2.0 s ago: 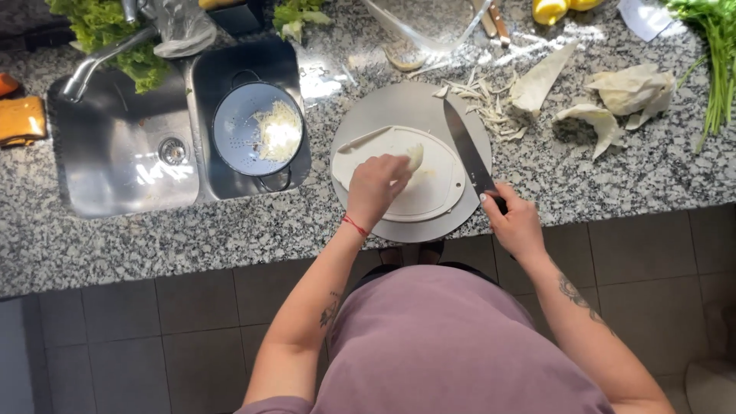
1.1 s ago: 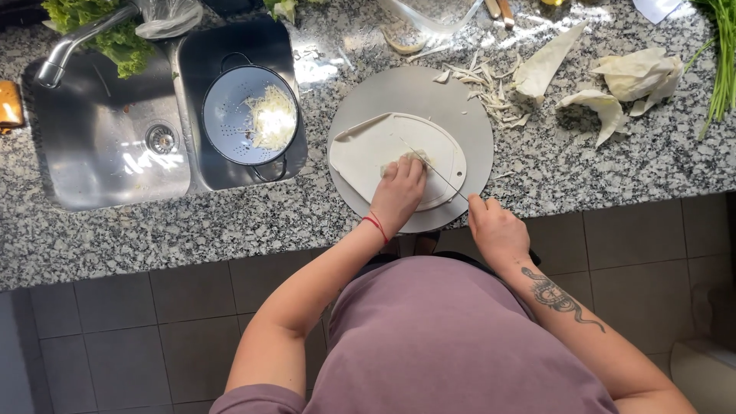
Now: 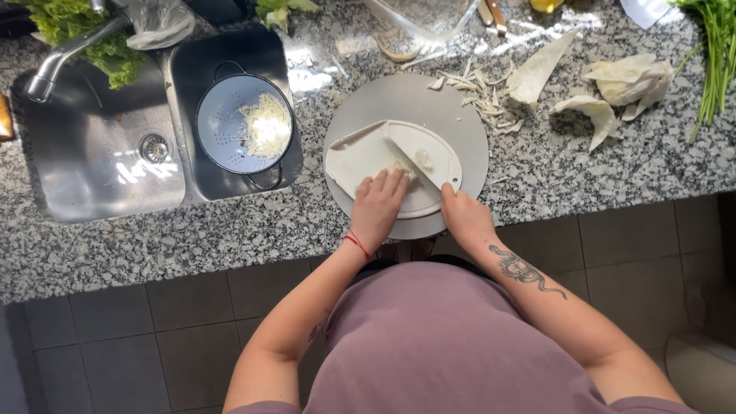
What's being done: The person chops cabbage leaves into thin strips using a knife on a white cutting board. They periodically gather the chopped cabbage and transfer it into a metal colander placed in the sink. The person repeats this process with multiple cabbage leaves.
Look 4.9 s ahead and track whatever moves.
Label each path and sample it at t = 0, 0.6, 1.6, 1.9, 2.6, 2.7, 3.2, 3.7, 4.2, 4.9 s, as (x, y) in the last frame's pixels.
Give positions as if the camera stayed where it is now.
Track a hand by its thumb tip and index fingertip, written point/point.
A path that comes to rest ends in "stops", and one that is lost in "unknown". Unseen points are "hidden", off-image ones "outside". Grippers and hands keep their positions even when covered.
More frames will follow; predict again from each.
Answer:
large black-handled kitchen knife: (417, 170) (461, 131) (459, 168) (456, 170) (431, 183) (431, 181) (418, 175) (431, 178) (475, 173) (450, 188)
pale cabbage leaf: (403, 171) (379, 179) (381, 185) (395, 188) (411, 181) (411, 180) (411, 180) (412, 179) stops
left hand: (396, 192)/(407, 178) (391, 197)/(400, 188) (369, 193)/(384, 180) (385, 198)/(384, 186) (407, 191)/(406, 177) (407, 190)/(407, 177) (406, 191)/(408, 177) (407, 189)/(409, 178) (411, 188)/(422, 183) (414, 187)/(421, 182)
right hand: (448, 203)/(451, 203) (482, 166)/(490, 170) (476, 207)/(483, 212) (474, 211)/(480, 213) (461, 208)/(466, 211) (460, 208)/(466, 211) (462, 204)/(463, 202) (463, 206)/(466, 200) (488, 194)/(497, 199) (488, 213)/(484, 205)

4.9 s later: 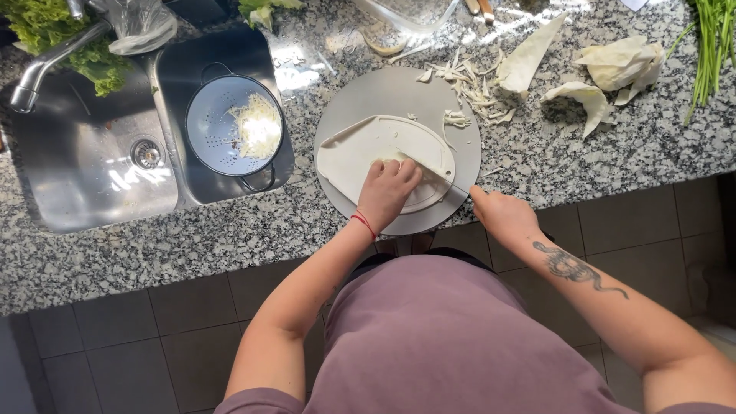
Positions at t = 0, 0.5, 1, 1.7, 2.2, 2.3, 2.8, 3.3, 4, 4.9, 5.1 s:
large black-handled kitchen knife: (443, 179) (427, 166) (450, 140) (458, 131) (432, 181) (427, 182) (395, 149) (427, 157) (411, 170) (407, 176) (397, 154)
pale cabbage leaf: (408, 171) (403, 171) (397, 172) (389, 172) (413, 157) (412, 158) (397, 170) (395, 171) (386, 175) stops
left hand: (406, 180)/(413, 174) (398, 184)/(409, 174) (380, 186)/(389, 175) (362, 190)/(377, 177) (404, 181)/(402, 169) (404, 179)/(402, 170) (397, 187)/(398, 167) (389, 182)/(391, 166) (383, 170)/(389, 165) (389, 173)/(392, 167) (389, 174)/(393, 168)
right hand: (481, 202)/(477, 195) (466, 195)/(462, 190) (484, 165)/(486, 165) (486, 165)/(492, 171) (458, 212)/(464, 215) (455, 215)/(462, 215) (422, 184)/(429, 186) (447, 193)/(452, 198) (426, 213)/(432, 216) (426, 213)/(431, 213) (416, 197)/(420, 196)

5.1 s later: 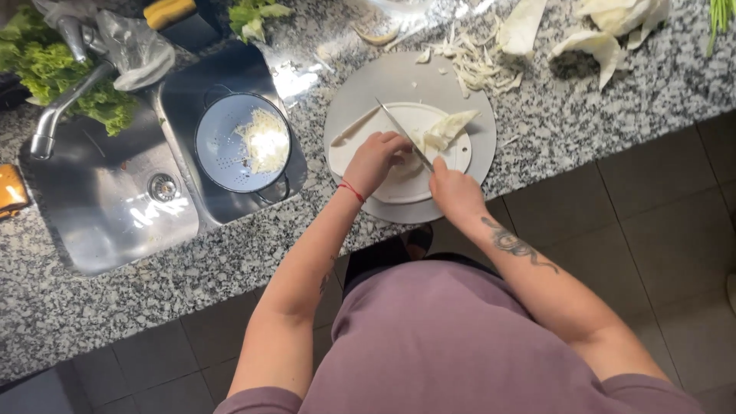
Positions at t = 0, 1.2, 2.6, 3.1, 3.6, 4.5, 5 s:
large black-handled kitchen knife: (411, 140) (410, 144) (419, 156) (420, 163) (437, 170) (424, 159) (430, 167)
right hand: (437, 180)/(442, 179) (432, 179)/(436, 183) (443, 192)/(448, 197) (446, 196)/(450, 197) (462, 202)/(466, 204) (447, 195)/(452, 197) (454, 200)/(458, 203)

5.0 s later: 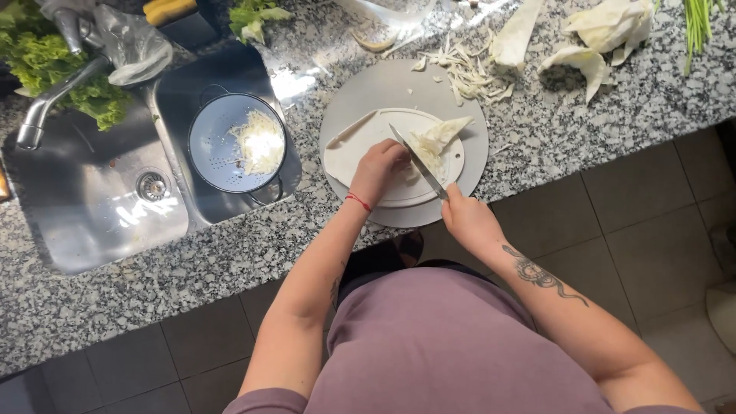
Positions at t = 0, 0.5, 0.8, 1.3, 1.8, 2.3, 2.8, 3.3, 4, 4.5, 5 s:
large black-handled kitchen knife: (423, 168) (417, 161) (422, 169) (422, 173) (409, 155) (419, 176) (425, 180) (417, 171) (421, 182) (403, 159) (417, 176)
right hand: (446, 201)/(451, 204) (440, 194)/(444, 198) (443, 202)/(448, 205) (446, 204)/(451, 207) (431, 191)/(436, 187) (442, 208)/(448, 211) (449, 213)/(453, 217) (441, 206)/(448, 211) (445, 212)/(449, 216) (424, 194)/(430, 195) (440, 208)/(445, 210)

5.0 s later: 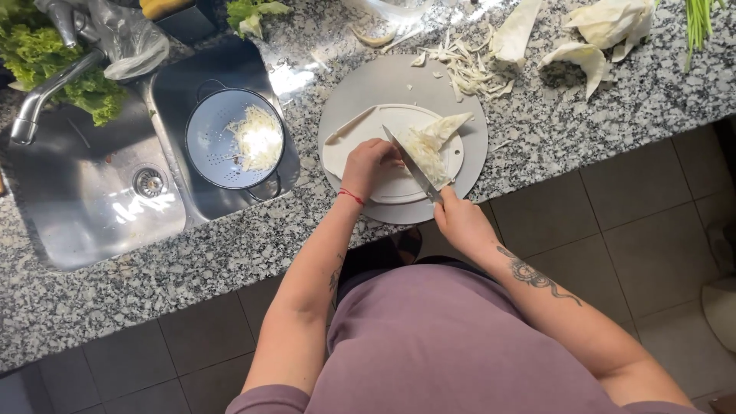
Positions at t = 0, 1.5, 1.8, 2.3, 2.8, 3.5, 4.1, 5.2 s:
large black-handled kitchen knife: (417, 173) (457, 134) (461, 144) (468, 162) (431, 206) (422, 174) (354, 103) (554, 131)
handful of shredded cabbage: (424, 155) (420, 140) (419, 140) (413, 147) (419, 148) (392, 166) (216, 131) (241, 142)
left hand: (401, 162)/(397, 157) (424, 180)/(424, 161) (424, 152)/(428, 124) (422, 154)/(426, 129) (434, 142)/(433, 143) (416, 161)/(404, 159) (224, 127)/(225, 121) (419, 126)/(426, 124)
right hand: (439, 205)/(445, 208) (479, 173)/(490, 178) (485, 183)/(496, 186) (491, 199)/(500, 193) (447, 226)/(447, 210) (429, 195)/(436, 170) (376, 127)/(380, 103) (566, 189)/(574, 172)

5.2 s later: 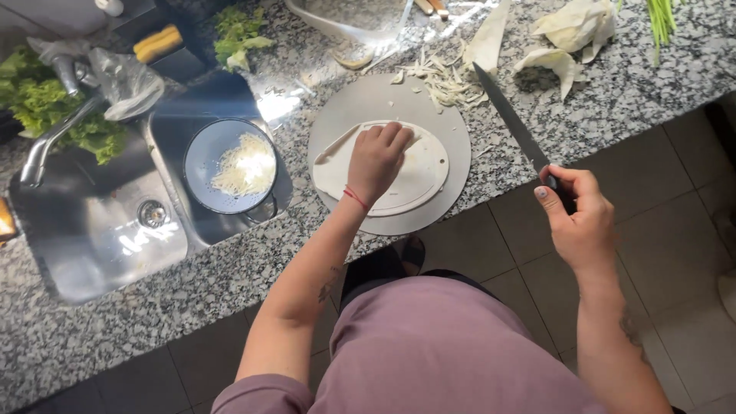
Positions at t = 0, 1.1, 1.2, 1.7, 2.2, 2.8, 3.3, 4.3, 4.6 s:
large black-handled kitchen knife: (523, 136) (420, 182) (420, 182) (398, 148) (408, 169) (410, 173) (401, 159) (406, 171) (385, 150)
triangular cabbage leaf piece: (408, 138) (380, 165) (380, 160) (371, 155) (373, 155) (375, 165) (378, 171) (372, 166) (364, 163)
left hand: (399, 141)/(405, 139) (395, 171)/(395, 162) (395, 171)/(395, 161) (394, 171)/(392, 163) (396, 170)/(393, 162) (396, 170)/(393, 163) stops
right hand: (540, 190)/(547, 173) (443, 216)/(449, 218) (442, 215)/(449, 217) (420, 185)/(427, 190) (431, 202)/(436, 207) (429, 201)/(437, 205) (422, 188)/(427, 195) (427, 201)/(434, 205) (409, 185)/(416, 190)

